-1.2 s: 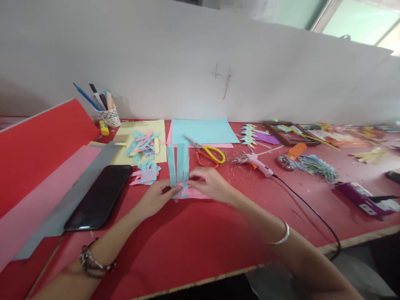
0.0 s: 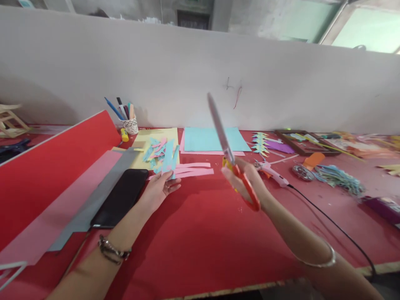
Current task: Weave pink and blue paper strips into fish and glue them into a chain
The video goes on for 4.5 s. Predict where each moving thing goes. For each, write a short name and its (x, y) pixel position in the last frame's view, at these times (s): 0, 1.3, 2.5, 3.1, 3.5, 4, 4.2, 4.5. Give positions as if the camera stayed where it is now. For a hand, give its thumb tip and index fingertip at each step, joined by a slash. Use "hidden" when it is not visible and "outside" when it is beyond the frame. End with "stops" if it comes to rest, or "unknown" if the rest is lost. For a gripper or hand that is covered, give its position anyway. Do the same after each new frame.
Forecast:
scissors with red and yellow handles: (229, 157) (217, 188) (217, 191) (216, 193) (217, 194) (223, 187) (227, 180) (235, 170)
left hand: (176, 172)/(170, 175) (174, 169)/(169, 172) (178, 171)/(172, 173) (179, 172)/(172, 173) (178, 173)/(172, 174) (174, 169)/(169, 174) (173, 168)/(167, 173) (170, 166)/(168, 170)
right hand: (220, 171)/(231, 175) (214, 203)/(224, 192) (213, 206)/(225, 198) (212, 208)/(225, 202) (213, 207)/(229, 206) (217, 199)/(236, 200) (221, 191)/(240, 194) (229, 181)/(243, 188)

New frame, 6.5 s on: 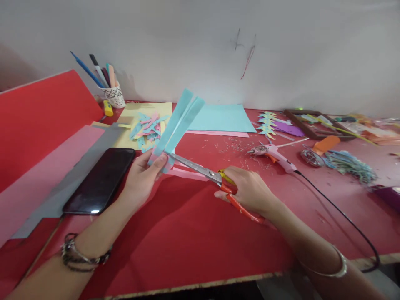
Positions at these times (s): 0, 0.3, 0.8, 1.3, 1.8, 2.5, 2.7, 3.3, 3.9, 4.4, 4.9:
woven pink and blue paper fish: (161, 157) (162, 157) (162, 156) (147, 154) (164, 167) (200, 196) (205, 189) (214, 172) (215, 168) (213, 170) (217, 167)
scissors with red and yellow handles: (216, 177) (216, 177) (216, 179) (233, 164) (252, 146) (222, 164) (231, 158) (242, 151) (249, 151) (247, 153) (252, 151)
left hand: (170, 155)/(165, 157) (172, 155)/(162, 163) (171, 154)/(162, 158) (154, 144)/(154, 145) (175, 161)/(168, 177) (208, 200)/(206, 192) (202, 193)/(198, 196) (179, 164)/(179, 173) (136, 140)/(180, 153) (196, 192)/(196, 184) (126, 171)/(119, 159)
right hand: (211, 191)/(223, 186) (212, 191)/(227, 188) (212, 191)/(232, 189) (226, 175)/(245, 180) (243, 158)/(240, 176) (210, 203)/(221, 197) (214, 192)/(226, 188) (220, 176)/(231, 174) (221, 175)/(232, 174) (219, 176)/(230, 176) (223, 173)/(232, 173)

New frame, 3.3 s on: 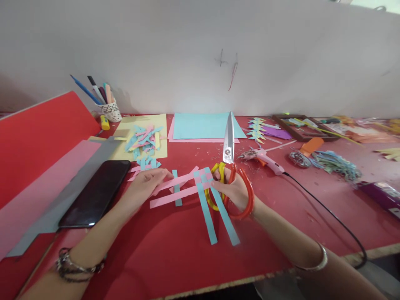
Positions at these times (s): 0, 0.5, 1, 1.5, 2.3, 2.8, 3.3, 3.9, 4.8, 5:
woven pink and blue paper fish: (203, 178) (204, 175) (203, 176) (206, 174) (209, 171) (208, 171) (173, 158) (146, 141) (150, 142) (151, 144)
scissors with red and yellow handles: (228, 157) (233, 157) (232, 159) (236, 157) (240, 156) (237, 157) (225, 169) (214, 181) stops
left hand: (171, 172)/(172, 182) (128, 154)/(171, 163) (187, 198)/(187, 191) (121, 182)/(114, 171) (205, 195)/(208, 194) (206, 184)/(201, 189) (172, 162)/(171, 177) (144, 146)/(146, 156) (150, 147)/(152, 160) (151, 148)/(154, 161)

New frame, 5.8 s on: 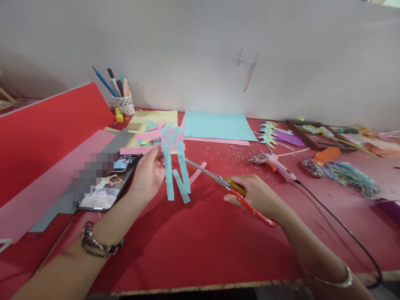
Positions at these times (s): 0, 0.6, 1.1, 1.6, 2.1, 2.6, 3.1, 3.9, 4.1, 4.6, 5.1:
woven pink and blue paper fish: (173, 137) (173, 137) (168, 132) (173, 132) (177, 135) (177, 135) (174, 133) (219, 173) (224, 173) (218, 182) (188, 155)
scissors with red and yellow handles: (225, 182) (225, 182) (226, 180) (224, 181) (223, 184) (223, 185) (222, 185) (251, 159) (256, 158) (253, 162) (241, 162)
left hand: (160, 143)/(163, 148) (161, 142)/(158, 147) (157, 140)/(156, 147) (162, 140)/(159, 149) (166, 144)/(162, 150) (166, 143)/(162, 149) (163, 141)/(160, 149) (195, 185)/(215, 181) (195, 189)/(217, 181) (209, 188)/(206, 202) (189, 162)/(189, 177)
right hand: (221, 196)/(242, 194) (221, 194)/(243, 193) (222, 194)/(242, 191) (222, 202)/(237, 193) (219, 201)/(238, 196) (219, 198)/(239, 196) (220, 197)/(241, 196) (226, 176)/(236, 179) (230, 172)/(239, 177) (222, 180)/(234, 182) (232, 177)/(241, 183)

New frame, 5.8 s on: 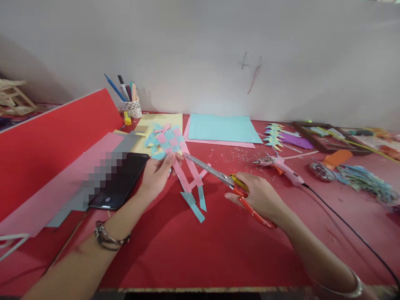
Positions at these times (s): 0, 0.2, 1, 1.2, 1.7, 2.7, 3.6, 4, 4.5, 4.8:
left hand: (178, 152)/(181, 164) (177, 152)/(180, 164) (178, 153)/(181, 164) (180, 153)/(182, 165) (181, 154)/(183, 165) (165, 147)/(175, 154) (167, 146)/(181, 153) (168, 149)/(184, 165) stops
right hand: (225, 192)/(243, 191) (225, 191)/(242, 191) (225, 191)/(244, 192) (225, 192)/(245, 193) (225, 193)/(246, 193) (225, 194)/(247, 194) (225, 206)/(243, 197) (223, 207)/(242, 199) (223, 201)/(241, 199) (224, 202)/(242, 200)

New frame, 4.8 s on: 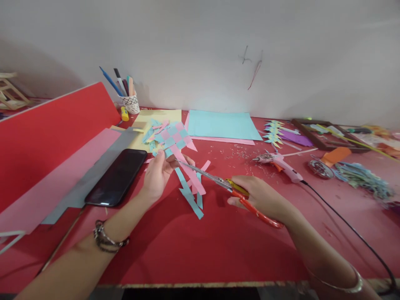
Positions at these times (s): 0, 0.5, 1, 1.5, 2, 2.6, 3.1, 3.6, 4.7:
woven pink and blue paper fish: (174, 136) (173, 136) (168, 135) (181, 142) (220, 195) (221, 189) (227, 182) (229, 180) (231, 177)
scissors with red and yellow handles: (226, 184) (226, 184) (227, 173) (230, 175) (234, 177) (227, 167) stops
pink and blue paper strip offcuts: (193, 190) (193, 190) (193, 190) (193, 190) (193, 190) (193, 190) (197, 187) (198, 187) (181, 160)
left hand: (168, 145)/(184, 159) (166, 144)/(182, 156) (164, 140)/(169, 153) (181, 154)/(181, 154) (211, 194)/(207, 203) (210, 191)/(211, 198) (176, 186)/(203, 178) (183, 178)/(188, 182) (180, 173)/(179, 166)
right hand: (223, 199)/(241, 196) (223, 198)/(244, 196) (227, 185)/(243, 190) (230, 184)/(241, 190) (238, 190)/(245, 196) (220, 184)/(213, 179) (226, 175)/(221, 174) (227, 174)/(223, 173) (231, 170)/(228, 170)

